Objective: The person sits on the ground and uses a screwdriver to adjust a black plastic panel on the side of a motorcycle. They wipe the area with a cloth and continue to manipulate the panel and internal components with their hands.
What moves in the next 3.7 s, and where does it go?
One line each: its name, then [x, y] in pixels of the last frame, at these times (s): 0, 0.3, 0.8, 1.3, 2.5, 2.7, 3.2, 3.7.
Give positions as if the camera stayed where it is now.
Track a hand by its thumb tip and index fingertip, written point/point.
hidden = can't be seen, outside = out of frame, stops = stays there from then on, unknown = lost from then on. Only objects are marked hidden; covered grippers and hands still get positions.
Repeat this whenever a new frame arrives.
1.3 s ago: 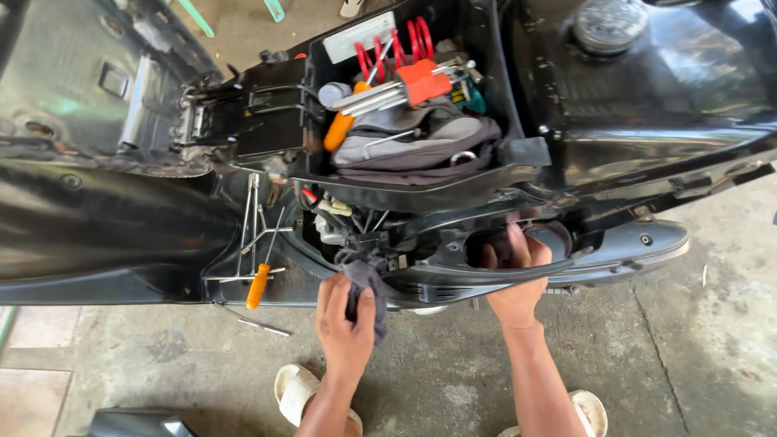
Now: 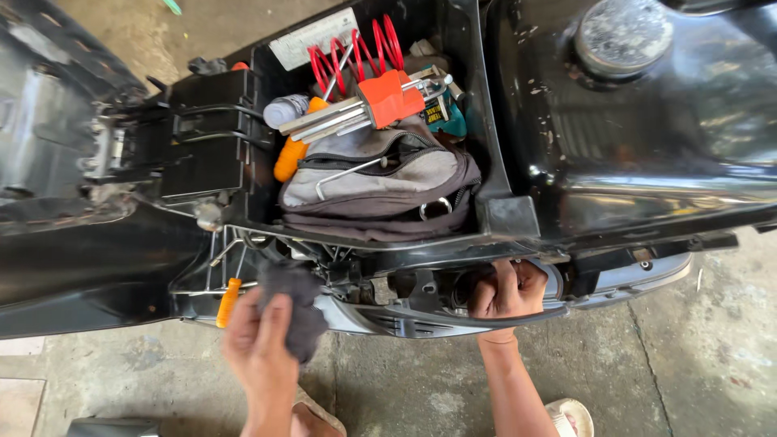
dark grey cloth: [295, 308] [364, 315] [350, 338] hidden [486, 288] [487, 295] [494, 296] [496, 294]
left hand: [277, 299]/[274, 285] [393, 279]/[388, 277] [366, 338]/[352, 318] [478, 330]/[470, 316] [467, 298]/[455, 267] [472, 303]/[462, 273] [472, 303]/[466, 305] [479, 314]/[472, 290]
right hand: [495, 279]/[499, 252] [497, 277]/[498, 259] [500, 280]/[506, 249] [505, 286]/[503, 266] [512, 282]/[502, 273] [514, 282]/[504, 273] [516, 286]/[504, 277] [491, 295]/[508, 282]

